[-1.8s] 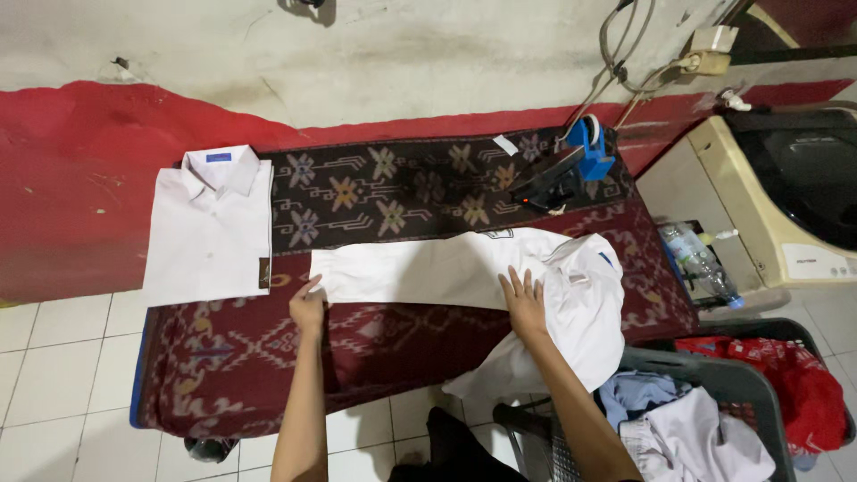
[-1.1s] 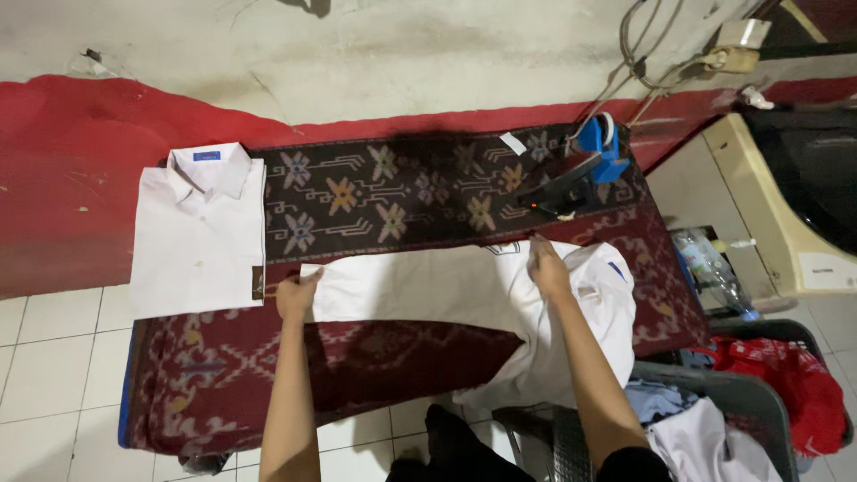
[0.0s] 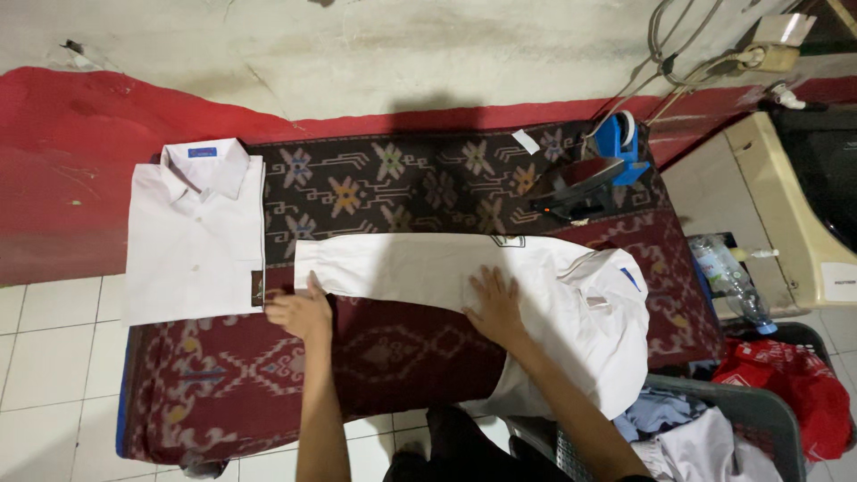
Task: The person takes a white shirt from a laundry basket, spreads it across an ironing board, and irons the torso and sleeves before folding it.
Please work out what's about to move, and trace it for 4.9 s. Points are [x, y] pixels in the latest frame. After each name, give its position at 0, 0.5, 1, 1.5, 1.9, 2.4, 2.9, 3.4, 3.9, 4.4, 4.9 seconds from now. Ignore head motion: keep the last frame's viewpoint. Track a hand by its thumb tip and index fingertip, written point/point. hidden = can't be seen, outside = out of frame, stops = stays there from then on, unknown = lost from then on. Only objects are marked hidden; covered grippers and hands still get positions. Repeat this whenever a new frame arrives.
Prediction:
black clothes iron: [577, 193] [577, 193] [577, 193] [577, 193] [577, 193] [538, 177] [517, 248] [494, 292] [509, 280] [510, 277] [508, 285]
left hand: [314, 273]/[275, 298] [310, 262]/[296, 258] [344, 256]/[334, 244] [499, 272]/[493, 237] [483, 268]/[476, 232] [447, 272]/[442, 241] [407, 264]/[400, 235] [407, 263]/[398, 235] [405, 265]/[397, 236] [404, 266]/[397, 236] [414, 275]/[408, 255]
right hand: [466, 310]/[474, 276] [481, 311]/[478, 282] [497, 278]/[496, 261] [510, 259]/[522, 227] [562, 231]/[582, 215] [536, 193]/[551, 184] [503, 255]/[519, 248] [478, 311]/[495, 300] [512, 294]/[503, 292] [502, 281]/[515, 276] [494, 299]/[508, 293]

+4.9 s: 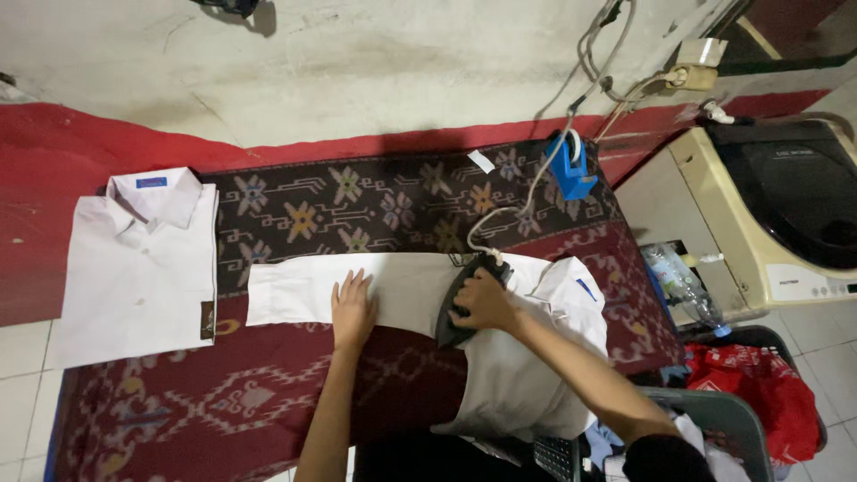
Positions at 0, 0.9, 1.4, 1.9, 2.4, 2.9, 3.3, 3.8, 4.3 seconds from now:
black clothes iron: [469, 300] [483, 276] [483, 282] [498, 269] [458, 263] [457, 265] [453, 260] [440, 266] [437, 270]
left hand: [376, 297]/[369, 276] [367, 294]/[363, 280] [366, 295]/[362, 281] [365, 295]/[363, 280] [365, 293]/[358, 273] [281, 284]/[245, 294] [269, 268]/[258, 280] stops
right hand: [456, 315]/[469, 308] [464, 282]/[480, 277] [464, 285]/[481, 276] [477, 264]/[498, 251] [437, 261]/[456, 242] [432, 265]/[457, 256] [430, 251]/[455, 248] [420, 258]/[442, 253] [412, 260]/[439, 255]

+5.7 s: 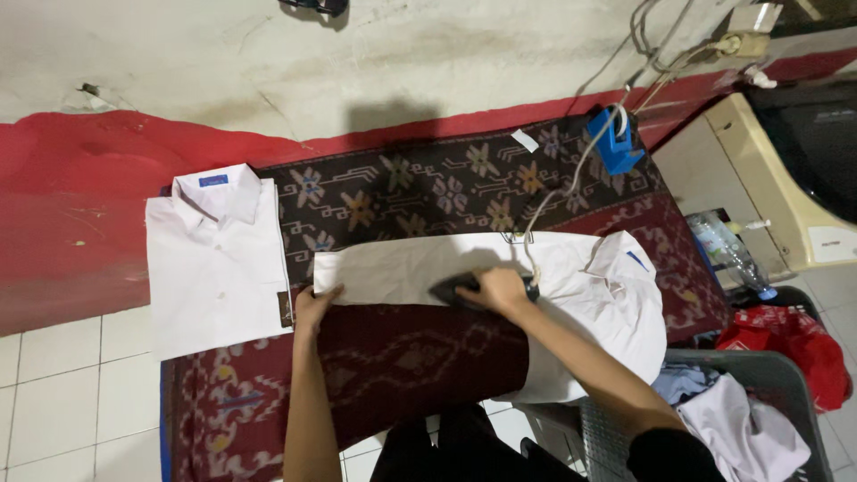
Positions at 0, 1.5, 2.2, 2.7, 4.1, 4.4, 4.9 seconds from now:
black clothes iron: [482, 291] [471, 297] [419, 294] [436, 265] [447, 248] [385, 245] [447, 242]
left hand: [341, 287]/[332, 286] [332, 293]/[320, 294] [325, 268]/[307, 278] [321, 261]/[312, 267] [310, 266]/[308, 269] [300, 269]/[301, 271] [298, 270]/[298, 270]
right hand: [459, 292]/[481, 281] [449, 296]/[471, 284] [392, 292]/[415, 282] [411, 266]/[432, 251] [426, 248]/[447, 236] [358, 248]/[384, 236] [427, 243]/[451, 232]

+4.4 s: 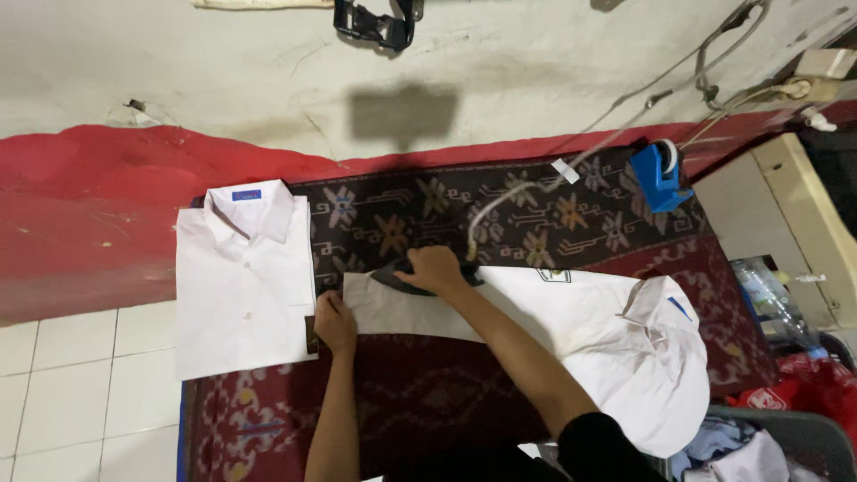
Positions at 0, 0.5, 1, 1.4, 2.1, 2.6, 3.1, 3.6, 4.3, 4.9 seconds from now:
black clothes iron: [423, 276] [488, 278] [408, 281] [508, 288] [441, 303] [468, 312] [448, 321] [429, 325] [441, 333] [409, 307]
left hand: [335, 294]/[335, 295] [334, 295]/[333, 294] [332, 297]/[327, 294] [347, 294]/[341, 295] [340, 316]/[332, 314] [349, 317]/[340, 320] [344, 311]/[341, 323] [345, 322]/[338, 319] [335, 327]/[330, 324] [340, 338]/[335, 341]
right hand: [396, 277]/[423, 266] [467, 277]/[492, 267] [384, 281]/[410, 272] [484, 278]/[509, 270] [415, 302]/[443, 296] [444, 312]/[468, 302] [422, 317]/[445, 305] [402, 326]/[427, 316] [412, 333]/[437, 324] [382, 309]/[408, 299]

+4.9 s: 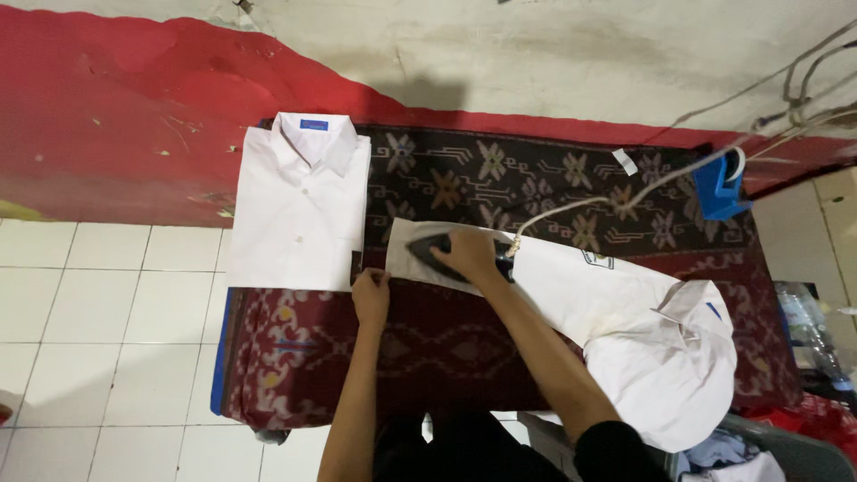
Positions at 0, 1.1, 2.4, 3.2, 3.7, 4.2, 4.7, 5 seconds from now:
black clothes iron: [458, 256] [425, 265] [435, 261] [470, 253] [524, 261] [555, 316] [613, 235] [604, 183]
left hand: [387, 274]/[381, 277] [373, 296]/[369, 301] [369, 302]/[372, 307] [369, 300]/[371, 309] [374, 298]/[375, 303] [421, 271]/[424, 275] [476, 250]/[473, 242] [472, 234]/[467, 222]
right hand: [433, 253]/[458, 248] [395, 261]/[420, 251] [405, 251]/[434, 239] [447, 234]/[475, 234] [498, 237]/[523, 238] [522, 312]/[546, 299] [600, 221]/[619, 215] [629, 172]/[615, 182]

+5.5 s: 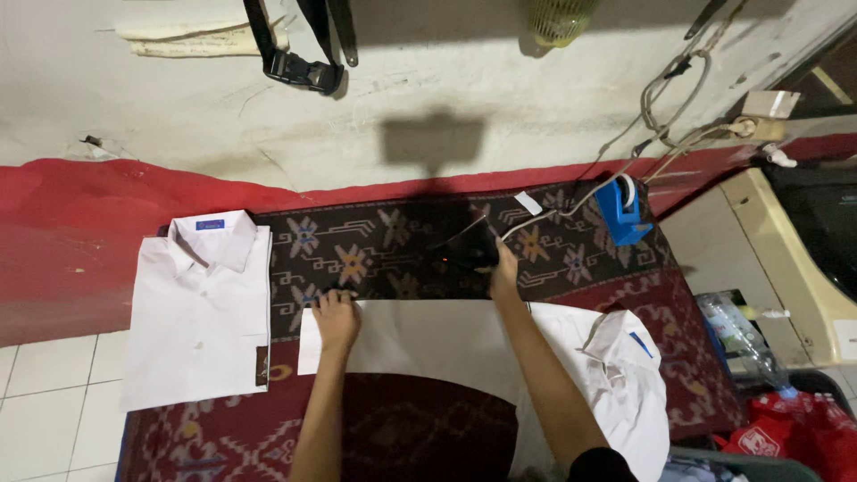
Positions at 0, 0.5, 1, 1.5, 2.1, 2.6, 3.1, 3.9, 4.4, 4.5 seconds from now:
white long-sleeved shirt with sleeve badge: [562, 356] [554, 368] [554, 407] [563, 350] [582, 301] [563, 336] [559, 329] [549, 317] [543, 347] [541, 346]
left hand: [350, 304]/[350, 295] [327, 325]/[319, 316] [351, 333]/[346, 330] [375, 349]/[375, 335] [347, 314]/[352, 304] [333, 349]/[335, 343] [353, 354]/[361, 332] [329, 362]/[340, 343] [321, 365]/[316, 351] [318, 345]/[312, 348]
right hand: [501, 241]/[489, 238] [583, 337]/[601, 317] [573, 425]/[579, 399] [599, 333]/[600, 322] [639, 318]/[658, 305] [630, 364]/[639, 348] [605, 351]/[614, 318] [641, 359]/[629, 339] [603, 380]/[620, 358] [569, 356]/[571, 343]

